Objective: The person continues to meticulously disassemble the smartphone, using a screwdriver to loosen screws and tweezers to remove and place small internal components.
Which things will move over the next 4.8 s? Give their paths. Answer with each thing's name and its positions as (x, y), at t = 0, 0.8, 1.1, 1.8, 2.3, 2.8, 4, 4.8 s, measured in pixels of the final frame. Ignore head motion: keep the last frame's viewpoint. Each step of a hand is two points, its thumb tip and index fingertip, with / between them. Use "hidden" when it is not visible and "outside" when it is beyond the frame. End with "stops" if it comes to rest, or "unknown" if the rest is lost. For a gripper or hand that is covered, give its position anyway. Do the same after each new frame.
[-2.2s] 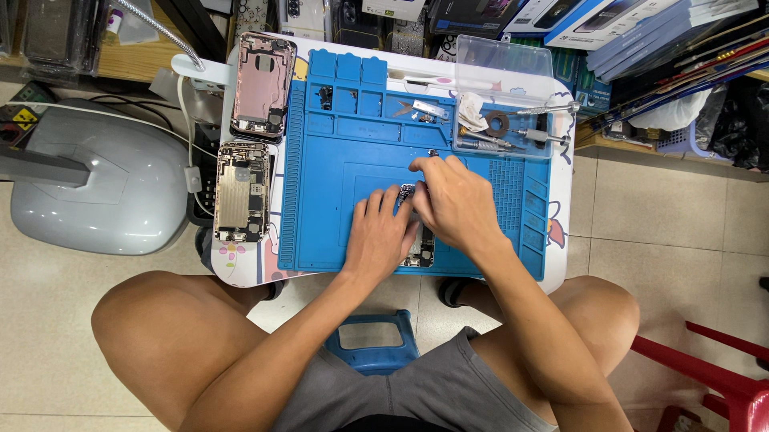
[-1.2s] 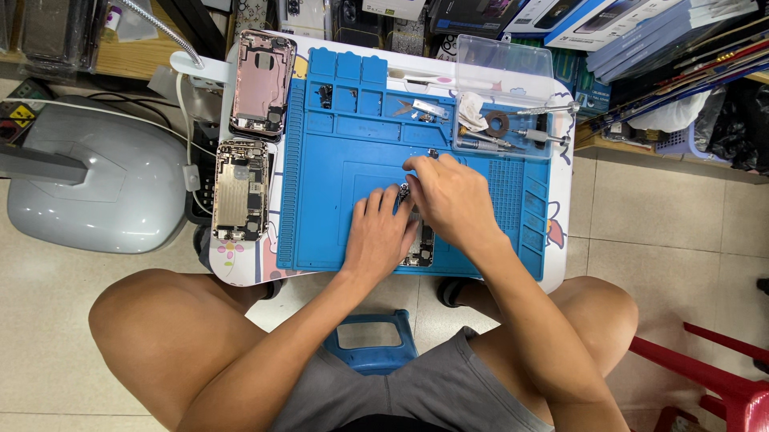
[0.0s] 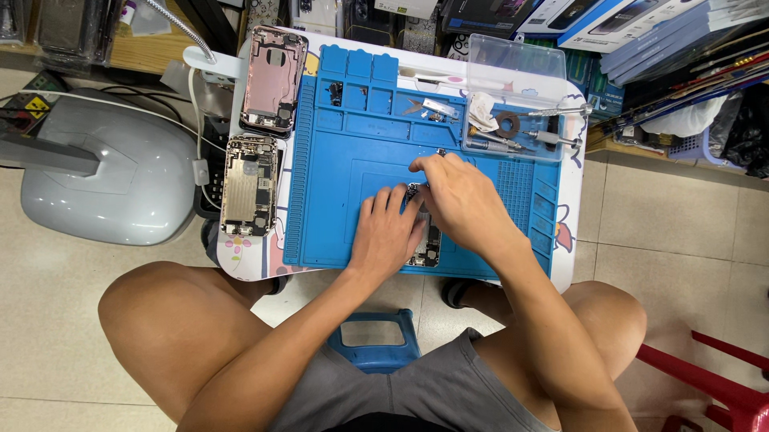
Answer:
blue precision screwdriver: hidden (433, 184) (429, 185) (429, 185) (432, 188) (432, 186) (467, 170) (437, 174)
right hand: (424, 186)/(416, 167) (424, 184)/(426, 168) (424, 186)/(421, 171) (423, 187)/(420, 174) (426, 191)/(425, 175) (429, 194)/(425, 180) (462, 172)/(457, 156) (436, 170)/(437, 171)

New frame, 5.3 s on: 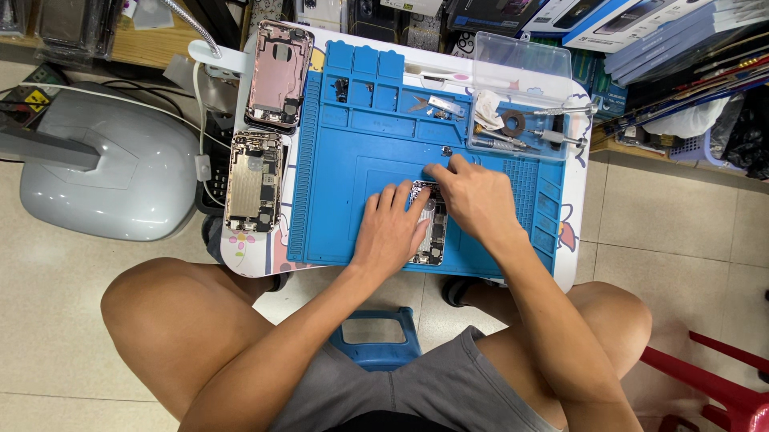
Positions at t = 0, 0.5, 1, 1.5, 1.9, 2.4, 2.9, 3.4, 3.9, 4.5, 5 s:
blue precision screwdriver: (435, 184) (434, 185) (442, 180) (437, 183) (435, 183) (453, 179) (447, 182) (453, 178) (551, 130) stops
right hand: (441, 173)/(434, 177) (441, 175)/(433, 178) (448, 175)/(439, 173) (414, 178)/(417, 182) (414, 177)/(415, 179) (433, 161)/(441, 195) (427, 171)/(423, 187) (434, 166)/(428, 175) (544, 135)/(542, 125) (542, 127)/(539, 121) (548, 125)/(540, 122)

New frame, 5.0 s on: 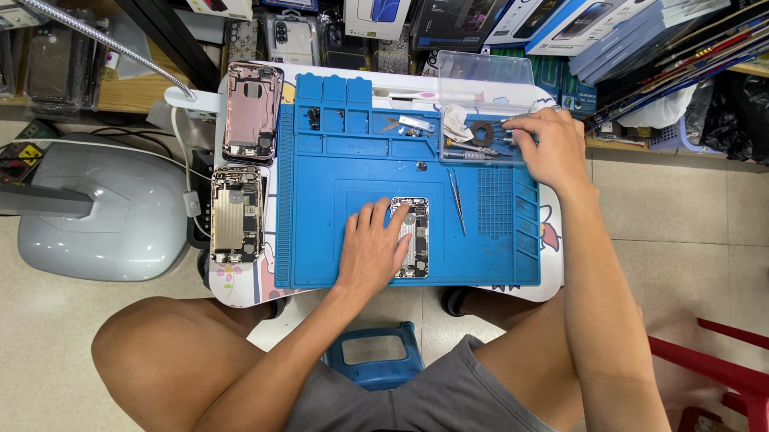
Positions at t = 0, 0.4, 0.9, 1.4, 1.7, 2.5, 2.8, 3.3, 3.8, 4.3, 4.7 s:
curved metal tweezers: (458, 200) (458, 200) (458, 200) (455, 197) (461, 202) (428, 207) (427, 207) (425, 209) (421, 201) (387, 188) (385, 186)
small silver metal bracket: hidden hidden hidden hidden hidden hidden hidden (404, 203) (397, 199) (371, 182) (370, 182)
right hand: (516, 132)/(508, 130) (539, 125)/(526, 122) (457, 205)/(465, 195) (458, 198)/(466, 198) (462, 203)/(470, 179) (431, 208)/(426, 201) (432, 207)/(425, 201) (431, 208)/(426, 202) (431, 200)/(425, 195) (404, 188)/(400, 184) (403, 188)/(399, 183)

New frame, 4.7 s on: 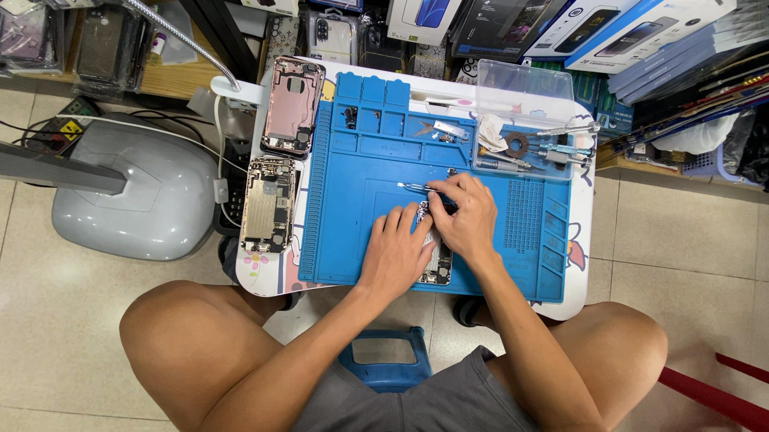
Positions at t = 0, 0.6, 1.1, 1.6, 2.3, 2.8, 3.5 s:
curved metal tweezers: (429, 191) (429, 189) (430, 191) (432, 191) (432, 194) (432, 193) (466, 180)
right hand: (432, 193)/(429, 188) (434, 193)/(431, 188) (435, 193)/(432, 188) (438, 195)/(434, 190) (433, 197)/(429, 192) (434, 196)/(431, 190) (468, 187)/(468, 173)

